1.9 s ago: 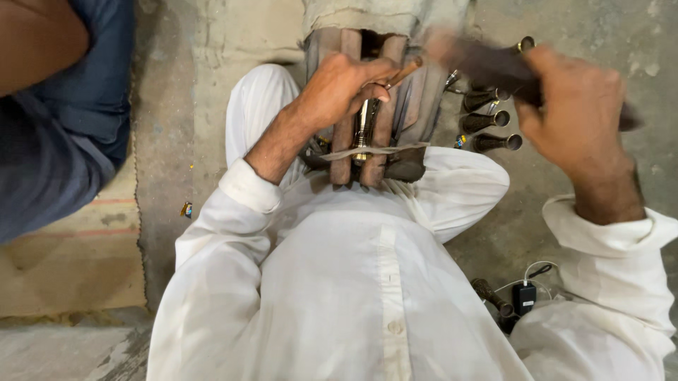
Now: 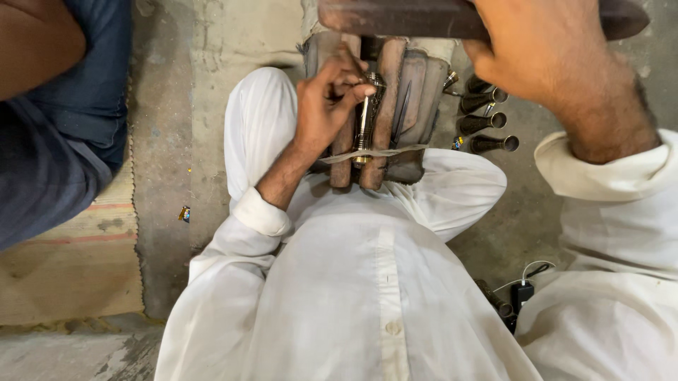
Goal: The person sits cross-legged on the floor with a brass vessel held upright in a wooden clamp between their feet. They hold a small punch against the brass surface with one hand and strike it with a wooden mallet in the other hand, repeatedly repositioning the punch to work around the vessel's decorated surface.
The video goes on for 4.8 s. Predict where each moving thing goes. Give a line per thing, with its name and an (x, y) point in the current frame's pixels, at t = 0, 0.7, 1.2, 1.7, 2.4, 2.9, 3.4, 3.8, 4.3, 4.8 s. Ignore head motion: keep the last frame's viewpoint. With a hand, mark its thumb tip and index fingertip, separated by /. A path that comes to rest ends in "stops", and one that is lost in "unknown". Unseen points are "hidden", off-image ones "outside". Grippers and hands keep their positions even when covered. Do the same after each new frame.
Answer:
dark wooden mallet stick: (482, 16) (521, 87) (493, 105) (529, 71) (513, 34) (481, 9) (490, 15) (479, 65) (466, 122) (486, 122)
small wood-handled punch: (353, 64) (403, 78) (410, 85) (403, 79) (367, 68) (352, 72) (353, 76) (316, 65) (396, 95) (399, 104)
left hand: (370, 88)/(355, 76) (392, 100)/(397, 74) (392, 105)/(397, 85) (393, 104)/(396, 77) (370, 93)/(363, 69) (369, 92)/(352, 78) (370, 95)/(350, 91) (340, 87)/(328, 64) (383, 118)/(391, 90) (387, 122)/(391, 98)
right hand: (474, 38)/(472, 10) (515, 99)/(519, 70) (487, 122)/(505, 101) (500, 98)/(522, 77) (501, 56)/(487, 15) (486, 37)/(478, 10) (499, 44)/(480, 16) (469, 86)/(478, 57) (449, 142)/(463, 120) (478, 128)/(494, 104)

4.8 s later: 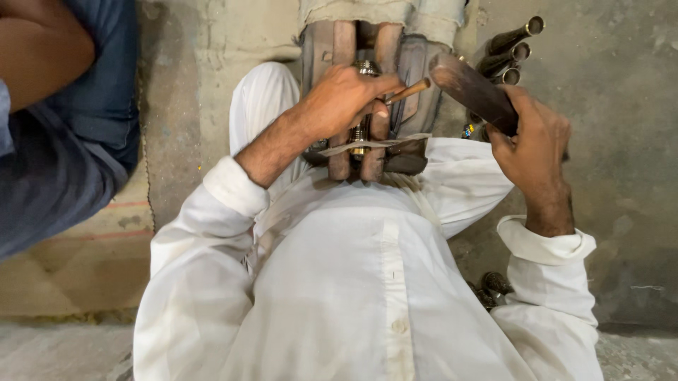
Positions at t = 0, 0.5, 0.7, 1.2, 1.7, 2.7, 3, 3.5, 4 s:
dark wooden mallet stick: (498, 108) (525, 72) (514, 102) (496, 79) (536, 62) (512, 83) (499, 117) (490, 43) (513, 32)
small wood-handled punch: (405, 93) (396, 89) (370, 80) (364, 90) (378, 86) (408, 87) (366, 70) (347, 80) (373, 78)
left hand: (392, 113)/(396, 88) (386, 110)/(387, 83) (375, 101)/(375, 72) (373, 105)/(359, 90) (378, 106)/(370, 82) (393, 109)/(402, 81) (372, 95)/(366, 64) (365, 100)/(350, 76) (376, 102)/(367, 72)
right hand: (490, 115)/(506, 88) (503, 101)/(520, 70) (502, 112)/(502, 83) (493, 87)/(497, 66) (521, 80)/(543, 54) (495, 107)/(512, 81) (491, 130)/(493, 103) (476, 60)/(466, 28) (500, 51)/(493, 19)

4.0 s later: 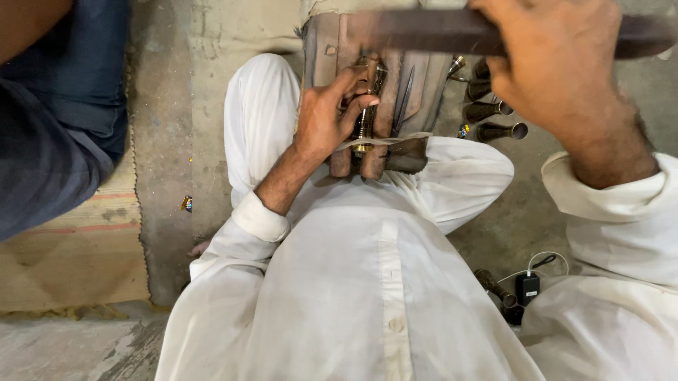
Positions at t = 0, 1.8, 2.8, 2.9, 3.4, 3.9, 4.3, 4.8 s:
dark wooden mallet stick: (514, 34) (489, 1) (526, 34) (515, 30) (520, 54) (502, 97) (506, 95) (517, 76)
small wood-handled punch: (372, 74) (352, 69) (361, 73) (364, 72) (389, 73) (381, 66) (399, 84) (394, 78)
left hand: (374, 98)/(366, 67) (366, 95)/(356, 74) (373, 94)/(361, 71) (372, 92)/(360, 68) (384, 92)/(381, 65) (381, 90)/(379, 57) (386, 103)/(389, 83) (386, 98)/(386, 74)
right hand: (500, 52)/(496, 20) (486, 40)/(458, 8) (509, 57)/(498, 25) (506, 60)/(499, 32) (514, 77)/(515, 50) (488, 113)/(497, 87) (499, 108)/(514, 84) (510, 86)/(526, 69)

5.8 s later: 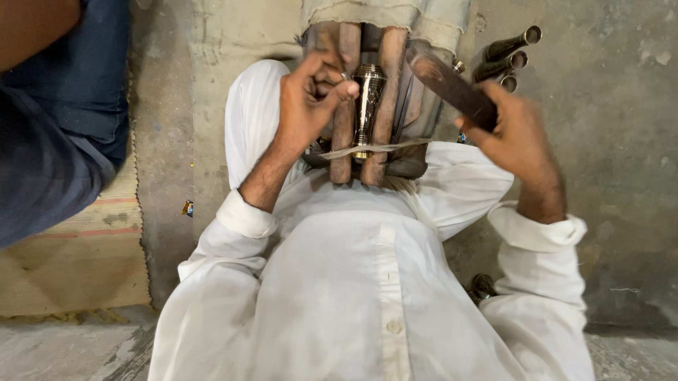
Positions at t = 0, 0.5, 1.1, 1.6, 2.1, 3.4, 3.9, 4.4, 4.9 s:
dark wooden mallet stick: (474, 104) (521, 85) (439, 135) (427, 145) (427, 143) (430, 147) (444, 140) (440, 158) (433, 164)
small wood-handled punch: (334, 58) (396, 87) (340, 64) (332, 54) (349, 63) (378, 47) (396, 64) hidden hidden
left hand: (354, 80)/(345, 64) (387, 108)/(388, 84) (357, 92)/(346, 69) (349, 86)/(345, 64) (371, 97)/(361, 53) (372, 80)/(374, 57) (377, 72)/(396, 77) (443, 365)/(488, 365) outside
right hand: (458, 124)/(468, 100) (482, 104)/(508, 82) (420, 156)/(428, 138) (408, 162)/(413, 147) (409, 154)/(412, 144) (416, 160)/(417, 142) (424, 155)/(431, 141) (422, 155)/(425, 151) (416, 153)/(416, 154)

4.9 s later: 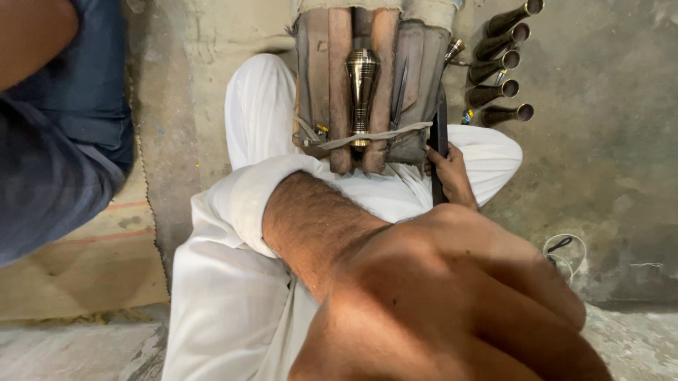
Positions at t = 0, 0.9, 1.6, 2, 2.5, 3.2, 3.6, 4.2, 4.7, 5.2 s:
dark wooden mallet stick: (439, 148) (439, 155) (438, 153) (459, 133) (481, 97) (504, 83) (513, 76) (462, 86) (506, 47) (522, 45)
small wood-handled punch: hidden hidden (321, 36) (348, 16) (403, 46) (401, 61) (401, 60) (340, 63) (370, 60) (385, 59)
left hand: outside (495, 380)/(529, 379) (319, 55)/(329, 29) (361, 56)/(358, 23) (391, 73)/(397, 38) (390, 78)/(388, 56) (383, 76)/(382, 60) (364, 80)/(345, 76) (377, 81)/(367, 61) (380, 82)/(374, 59)
right hand: (421, 139)/(421, 139) (420, 141)/(423, 140) (423, 143)/(423, 143) (448, 137)/(443, 124) (458, 114)/(476, 92) (498, 95)/(510, 63) (504, 93)/(518, 56) (449, 113)/(459, 82) (492, 69)/(485, 22) (507, 58)/(508, 20)

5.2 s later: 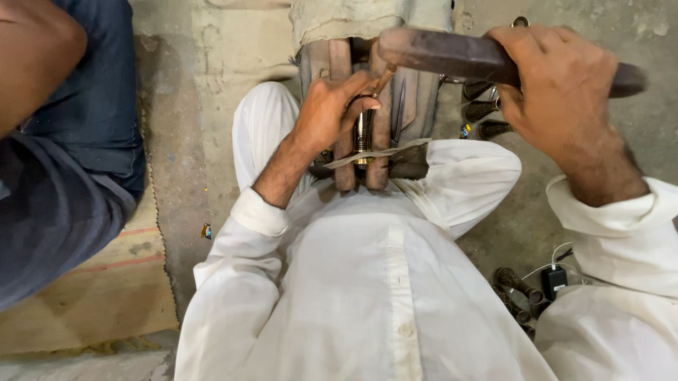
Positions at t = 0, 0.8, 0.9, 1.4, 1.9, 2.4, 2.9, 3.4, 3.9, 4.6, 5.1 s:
dark wooden mallet stick: (511, 62) (482, 54) (506, 49) (523, 59) (512, 66) (500, 97) (481, 118) (498, 98) (512, 62) (449, 7) (408, 23)
small wood-handled punch: (382, 81) (348, 98) (350, 96) (376, 84) (388, 79) (404, 91) (406, 100) (388, 93) (376, 82) (335, 83) (329, 98)
left hand: (379, 103)/(372, 82) (366, 107)/(353, 101) (367, 106)/(352, 103) (378, 101)/(369, 78) (384, 104)/(380, 78) (388, 110)/(393, 89) (388, 117)/(381, 102) (378, 109)/(374, 96) (377, 103)/(372, 74) (359, 99)/(345, 86) (355, 104)/(337, 107)
right hand: (498, 75)/(496, 41) (476, 55)/(452, 37) (482, 56)/(459, 37) (498, 81)/(485, 40) (504, 91)/(508, 46) (495, 121)/(503, 92) (482, 135)/(494, 112) (496, 110)/(507, 78) (500, 82)/(490, 41) (441, 10)/(421, 0) (393, 31)/(385, 15)

